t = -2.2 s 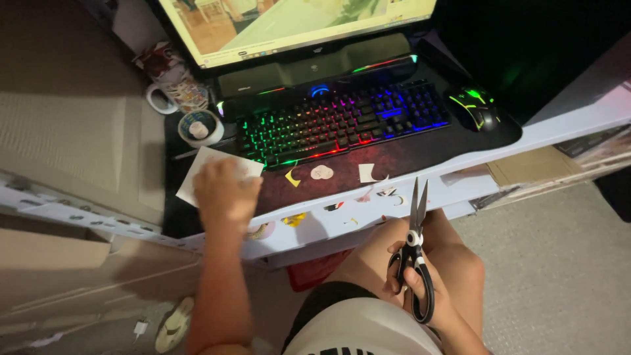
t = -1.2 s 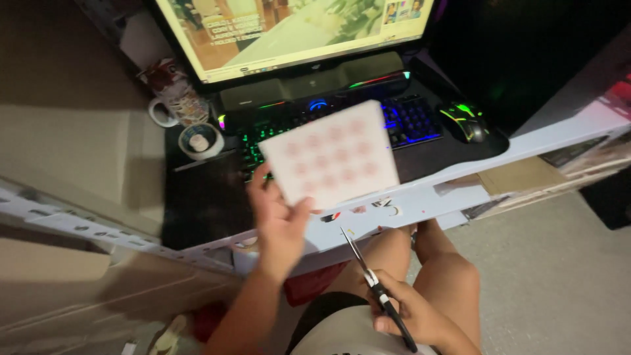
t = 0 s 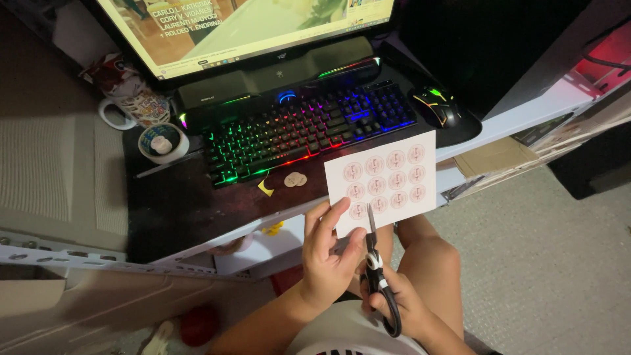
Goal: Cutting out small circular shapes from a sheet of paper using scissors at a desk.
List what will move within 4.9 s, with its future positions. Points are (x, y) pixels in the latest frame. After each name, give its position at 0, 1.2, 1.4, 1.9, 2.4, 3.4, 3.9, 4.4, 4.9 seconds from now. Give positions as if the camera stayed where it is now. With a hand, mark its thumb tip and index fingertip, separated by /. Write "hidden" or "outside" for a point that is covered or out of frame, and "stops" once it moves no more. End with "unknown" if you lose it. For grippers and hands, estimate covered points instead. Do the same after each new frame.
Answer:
black and white scissors: (376, 268) (404, 263) stops
white sheet with pink printed circles: (382, 183) (424, 183) (420, 184) stops
cut-out pink paper circles: (295, 179) (295, 179) (295, 179) (295, 179) (295, 179) hidden hidden (302, 199) (301, 200)
left hand: (358, 231)/(345, 203) (163, 136)/(164, 140) (160, 137)/(165, 143) (162, 145)/(162, 142) (158, 143)/(164, 144) (316, 201)/(304, 181) (314, 201)/(303, 184) (304, 214)/(307, 198) (305, 211)/(307, 200)
right hand: (374, 298)/(360, 278) (396, 282)/(382, 265) (395, 284)/(381, 266) (393, 288)/(378, 272) (389, 284)/(375, 270) (384, 287)/(378, 275) (389, 287)/(377, 270) stops

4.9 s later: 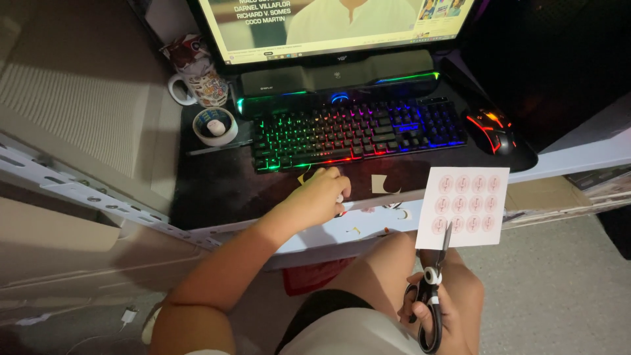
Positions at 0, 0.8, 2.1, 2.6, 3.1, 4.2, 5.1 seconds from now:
white sheet with pink printed circles: (463, 207) (465, 206) (450, 206) (452, 205) (447, 204) stops
left hand: (342, 210)/(346, 199) (335, 199)/(341, 201) (221, 116)/(221, 117) (223, 124)/(222, 126) (220, 132)/(218, 130) (225, 137)/(227, 122) (224, 139)/(217, 139)
right hand: (418, 301)/(409, 282) (419, 299)/(410, 281) (405, 299)/(398, 285) stops

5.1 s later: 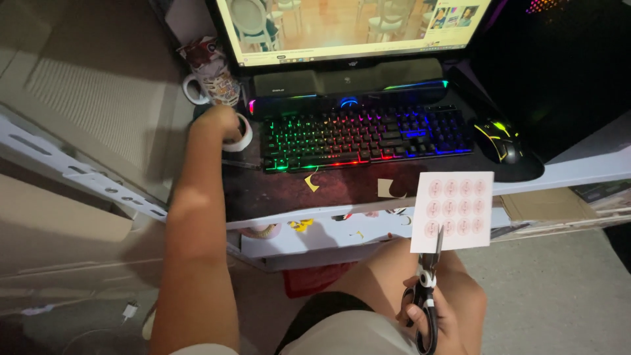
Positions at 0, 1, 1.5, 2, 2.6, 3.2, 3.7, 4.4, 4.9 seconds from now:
black and white scissors: (427, 284) (429, 284) (424, 284) (415, 283) (407, 283) (417, 282) (443, 287) stops
white sheet with pink printed circles: (453, 211) (458, 210) (450, 211) (437, 210) (426, 210) (439, 211) (480, 218) stops
white tape roll: (235, 133) (241, 143) (244, 166) (246, 183) stops
curved yellow paper scrap: (311, 182) (311, 182) (311, 182) (311, 182) (311, 182) (311, 182) (340, 175) (381, 165) hidden
notched white paper scrap: (385, 188) (385, 188) (385, 188) (385, 188) (385, 188) (385, 188) (385, 188) (388, 189) (394, 247)
thin grey craft tool: hidden hidden (201, 161) (208, 174) stops
left hand: (234, 138)/(227, 137) (241, 150)/(238, 150) (238, 168)/(239, 174) (245, 187)/(246, 187) (240, 189)/(249, 195) (272, 179)/(274, 170) (340, 189)/(344, 183) (386, 210)/(389, 178) (391, 240)/(393, 243)
right hand: (411, 305)/(406, 285) (413, 304)/(407, 284) (408, 306)/(403, 285) (400, 306)/(395, 287) (392, 303)/(388, 287) (401, 304)/(398, 285) (422, 301)/(417, 289) (422, 303)/(421, 285) (423, 301)/(423, 284)

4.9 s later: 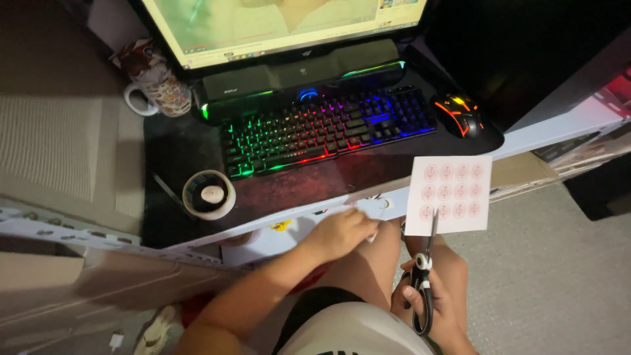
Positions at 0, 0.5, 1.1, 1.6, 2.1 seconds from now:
black and white scissors: (422, 267) (390, 269) (375, 268) (380, 272) (381, 269)
white sheet with pink printed circles: (449, 195) (392, 193) (369, 191) (382, 191) (385, 200)
left hand: (368, 230)/(371, 233) (315, 225)/(314, 217) (347, 222)/(341, 187) (359, 227)/(358, 198) (362, 235)/(362, 204)
right hand: (405, 287)/(404, 270) (376, 291)/(377, 272) (363, 290)/(365, 269) (372, 297)/(366, 281) (379, 298)/(367, 278)

